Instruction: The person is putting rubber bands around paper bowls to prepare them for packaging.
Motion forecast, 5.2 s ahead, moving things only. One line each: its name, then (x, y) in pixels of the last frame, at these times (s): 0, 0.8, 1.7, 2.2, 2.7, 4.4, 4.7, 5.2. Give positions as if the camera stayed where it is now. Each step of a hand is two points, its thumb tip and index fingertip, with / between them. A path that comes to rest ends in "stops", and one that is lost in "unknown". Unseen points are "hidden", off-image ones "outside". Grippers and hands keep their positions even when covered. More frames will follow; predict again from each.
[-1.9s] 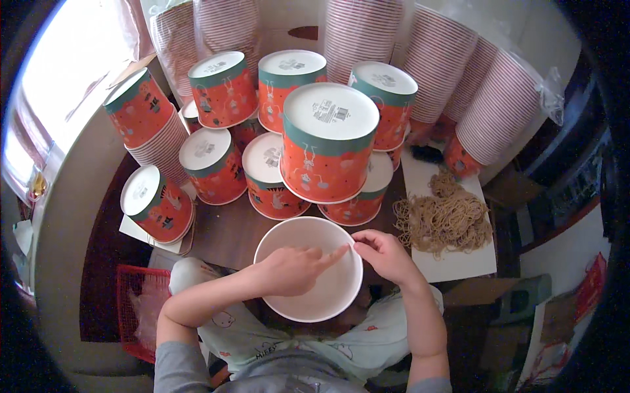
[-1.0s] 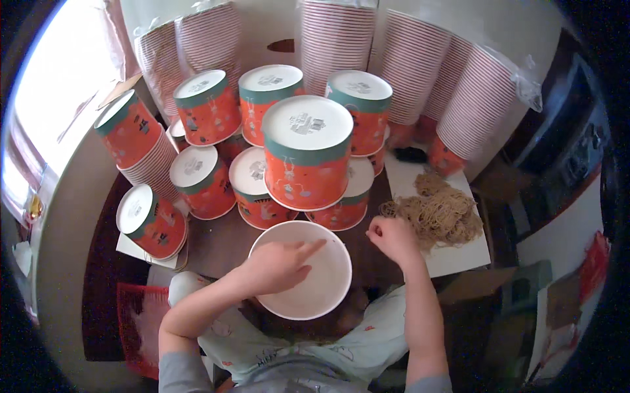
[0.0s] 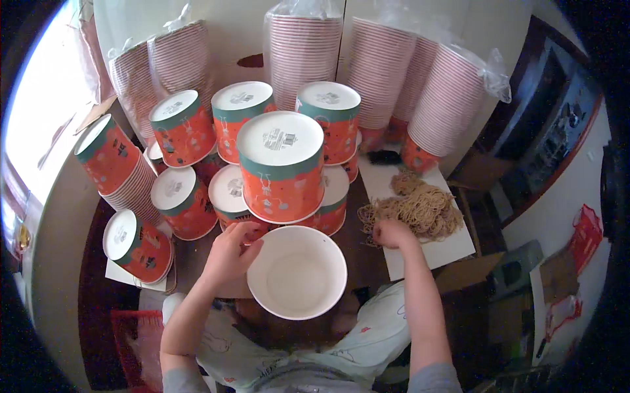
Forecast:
length of brown twine: (372, 234) (346, 212) (299, 263) (305, 266) (313, 270) (320, 271) stops
left hand: (258, 244)/(256, 228) (258, 248)/(258, 239) (258, 273)/(265, 276) (264, 285)/(265, 287) (263, 291)/(260, 287) (253, 312)/(257, 305) (253, 311)/(258, 305) (260, 314)/(261, 307)
right hand: (377, 238)/(379, 232) (348, 182)/(348, 175) (286, 273)/(278, 267) (278, 282)/(276, 277) (270, 288)/(271, 280) (274, 303)/(274, 301) stops

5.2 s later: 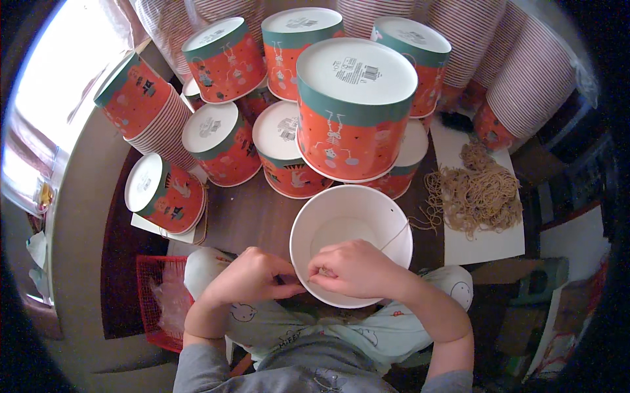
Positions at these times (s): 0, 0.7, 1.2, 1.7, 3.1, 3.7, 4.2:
open paper bucket with white interior: (350, 246) (353, 240) (330, 249) (330, 245) stops
length of brown twine: (381, 248) (336, 254) (331, 243) (333, 228) (286, 246) stops
left hand: (299, 289)/(301, 279) (283, 278)/(285, 278) (209, 231)/(215, 240) (301, 244)/(302, 226) (281, 233)/(281, 230) (277, 228)/(277, 223) (276, 251)/(277, 240)
right hand: (317, 278)/(317, 274) (331, 263)/(325, 250) (342, 244)/(338, 230) (349, 239)/(340, 230) (286, 271)/(287, 264) (289, 241)/(296, 236) (289, 242)/(296, 237)

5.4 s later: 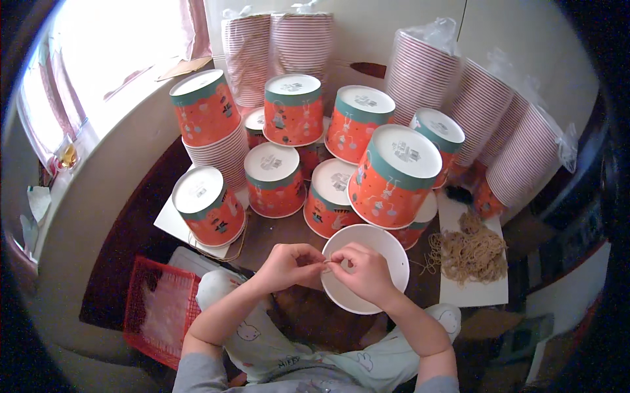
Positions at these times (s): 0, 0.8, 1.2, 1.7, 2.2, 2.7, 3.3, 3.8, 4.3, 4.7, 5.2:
length of brown twine: (329, 263) (327, 267) (330, 265) (330, 267) (331, 266) (330, 265) (330, 266) (332, 266) (332, 265) (335, 264) (345, 258)
right hand: (332, 265)/(337, 260) (339, 271)/(338, 253) (332, 280)/(337, 260) (332, 273)/(337, 266) (338, 266)/(341, 261) (337, 266)/(341, 259) (338, 267)/(341, 263) (338, 267)/(341, 262) (337, 269)/(341, 263) (338, 268)/(341, 263) (359, 258)/(363, 245)

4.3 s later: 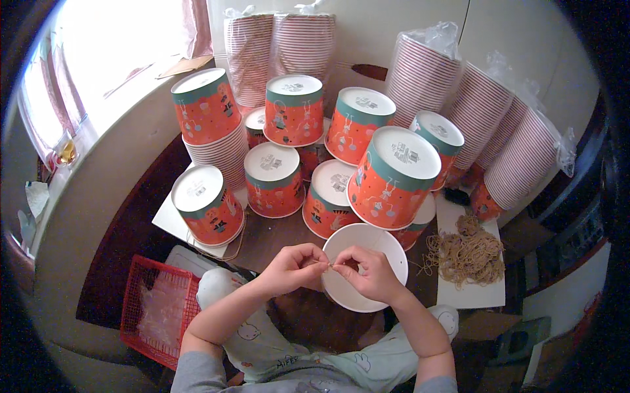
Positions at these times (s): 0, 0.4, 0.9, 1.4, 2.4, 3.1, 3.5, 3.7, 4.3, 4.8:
length of brown twine: (331, 265) (334, 264) (344, 258) (369, 257) (357, 265) (380, 236) (401, 239) (408, 238) (428, 228) (426, 236)
left hand: (325, 266)/(325, 264) (326, 265)/(326, 262) (320, 261)/(320, 257) (335, 268)/(338, 251) (307, 257)/(305, 253) (300, 255)/(297, 254) (302, 258)/(300, 258) (298, 260)/(297, 260) (284, 258)/(284, 256) (313, 258)/(312, 241)
right hand: (336, 269)/(340, 263) (337, 268)/(340, 263) (358, 258)/(362, 245) (391, 248)/(391, 238) (378, 268)/(378, 260) (388, 236)/(392, 232) (418, 228)/(421, 224) (436, 226)/(438, 221) (456, 213)/(457, 213) (452, 224)/(453, 220)

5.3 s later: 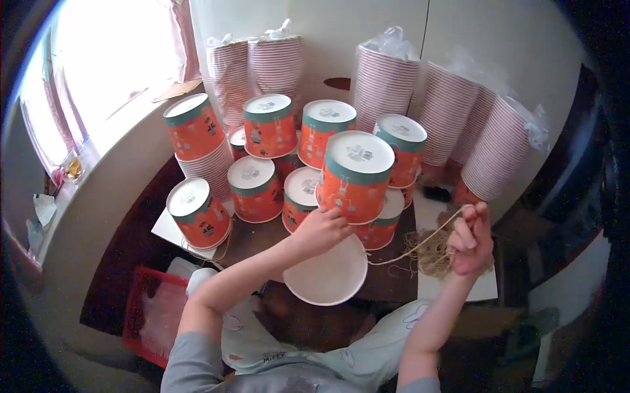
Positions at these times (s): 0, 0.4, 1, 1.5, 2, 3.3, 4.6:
open paper bucket with white interior: (325, 266) (342, 261) stops
length of brown twine: (423, 243) (404, 233) (409, 224) (419, 228) (385, 242) (363, 255) (370, 274)
left hand: (341, 236)/(345, 231) (383, 246)/(380, 242) (403, 244)/(404, 237) (410, 250)/(408, 242) (349, 255)/(342, 249) (295, 264)/(290, 256) (294, 274)/(297, 267)
right hand: (483, 220)/(482, 207) (444, 206)/(434, 195) (442, 201)/(436, 184) (457, 200)/(452, 180) (419, 222)/(420, 227) (317, 264)/(317, 261) (309, 268)/(310, 267)

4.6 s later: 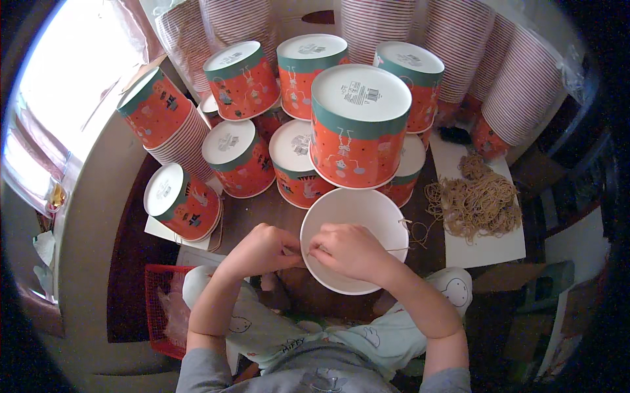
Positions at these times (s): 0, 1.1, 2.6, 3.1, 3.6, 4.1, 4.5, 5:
length of brown twine: (391, 250) (330, 247) (339, 231) (331, 230) (330, 232) (341, 228) (321, 230) (321, 234)
left hand: (299, 260)/(301, 250) (245, 221)/(245, 222) (319, 224)/(320, 224) (322, 233)/(325, 236) (320, 227)/(325, 233) (316, 222)/(320, 229) (314, 234)/(317, 234) (313, 236)/(314, 232)
right hand: (315, 252)/(316, 249) (329, 248)/(326, 233) (337, 208)/(334, 198) (329, 236)/(339, 226) (328, 246)/(333, 240) (320, 307)/(324, 302) (328, 250)/(329, 242) (322, 239)/(324, 232)

